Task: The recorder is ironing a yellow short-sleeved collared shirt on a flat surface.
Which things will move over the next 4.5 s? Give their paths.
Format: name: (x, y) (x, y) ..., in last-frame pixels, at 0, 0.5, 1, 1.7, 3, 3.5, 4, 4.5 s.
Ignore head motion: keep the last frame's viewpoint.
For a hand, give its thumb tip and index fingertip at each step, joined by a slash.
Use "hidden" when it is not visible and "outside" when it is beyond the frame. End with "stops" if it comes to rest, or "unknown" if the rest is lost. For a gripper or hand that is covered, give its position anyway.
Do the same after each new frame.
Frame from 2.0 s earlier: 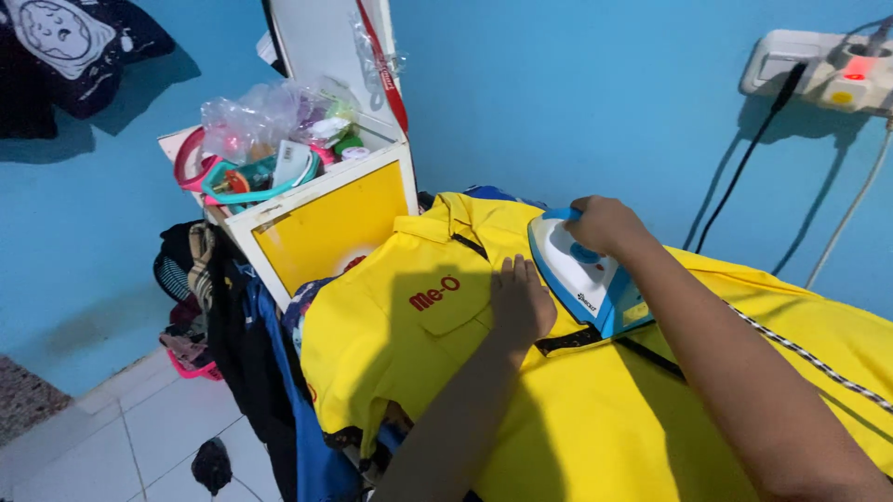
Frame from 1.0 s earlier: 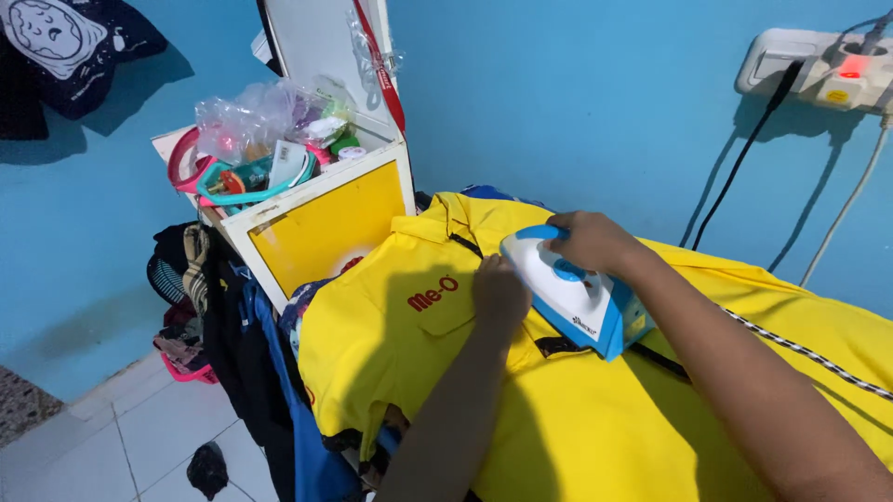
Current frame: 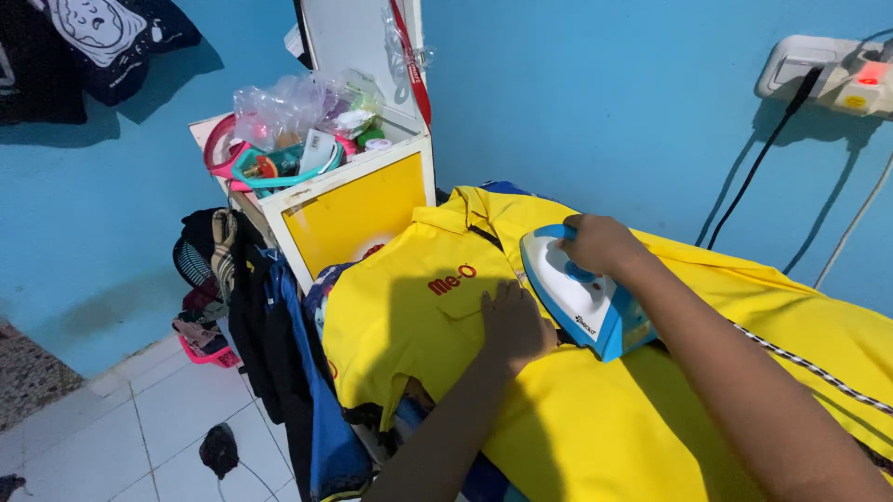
blue and white clothes iron: (583, 290) (583, 305) (584, 310) (570, 305) (590, 330) (616, 294) (641, 314) (643, 311)
left hand: (542, 322)/(521, 296) (542, 323)/(523, 306) (533, 317)/(523, 310) (520, 284)/(514, 274) (514, 284)/(519, 266) (546, 305)/(537, 270) (544, 307)/(534, 272) (568, 306)/(549, 273)
right hand: (559, 243)/(568, 224) (562, 255)/(573, 235) (560, 261)/(575, 252) (548, 257)/(562, 238) (568, 276)/(578, 254) (601, 244)/(614, 233) (625, 263)/(639, 242) (630, 263)/(641, 242)

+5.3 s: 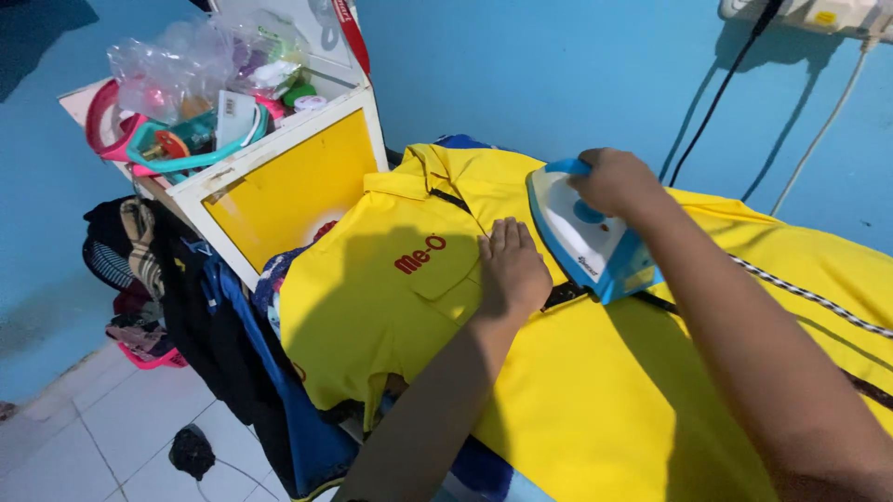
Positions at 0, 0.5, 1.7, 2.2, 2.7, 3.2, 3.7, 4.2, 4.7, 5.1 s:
blue and white clothes iron: (589, 231) (590, 246) (580, 283) (595, 303) (618, 273) (642, 256) (615, 243) (545, 220) (559, 220) (601, 248)
left hand: (540, 255)/(520, 220) (520, 256)/(506, 225) (492, 239)/(490, 228) (499, 241)/(489, 216) (537, 284)/(507, 249) (538, 285)/(508, 247) (543, 296)/(511, 258) stops
right hand: (572, 180)/(582, 163) (568, 197)/(577, 179) (553, 234)/(553, 204) (563, 255)/(566, 223) (591, 222)/(600, 190) (622, 209)/(623, 182) (595, 209)/(585, 183) (522, 188)/(517, 161) (543, 188)/(533, 161) (575, 210)/(567, 180)

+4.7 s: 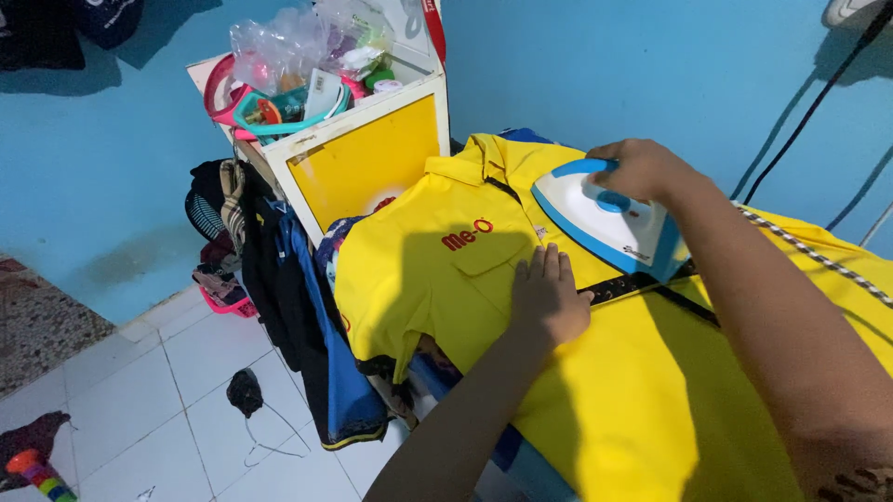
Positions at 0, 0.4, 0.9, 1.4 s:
blue and white clothes iron: (610, 218) (648, 249) (640, 260) (649, 285)
right hand: (597, 184)/(591, 157) (625, 207)/(623, 178) (616, 217)/(619, 184) (620, 239)/(622, 213)

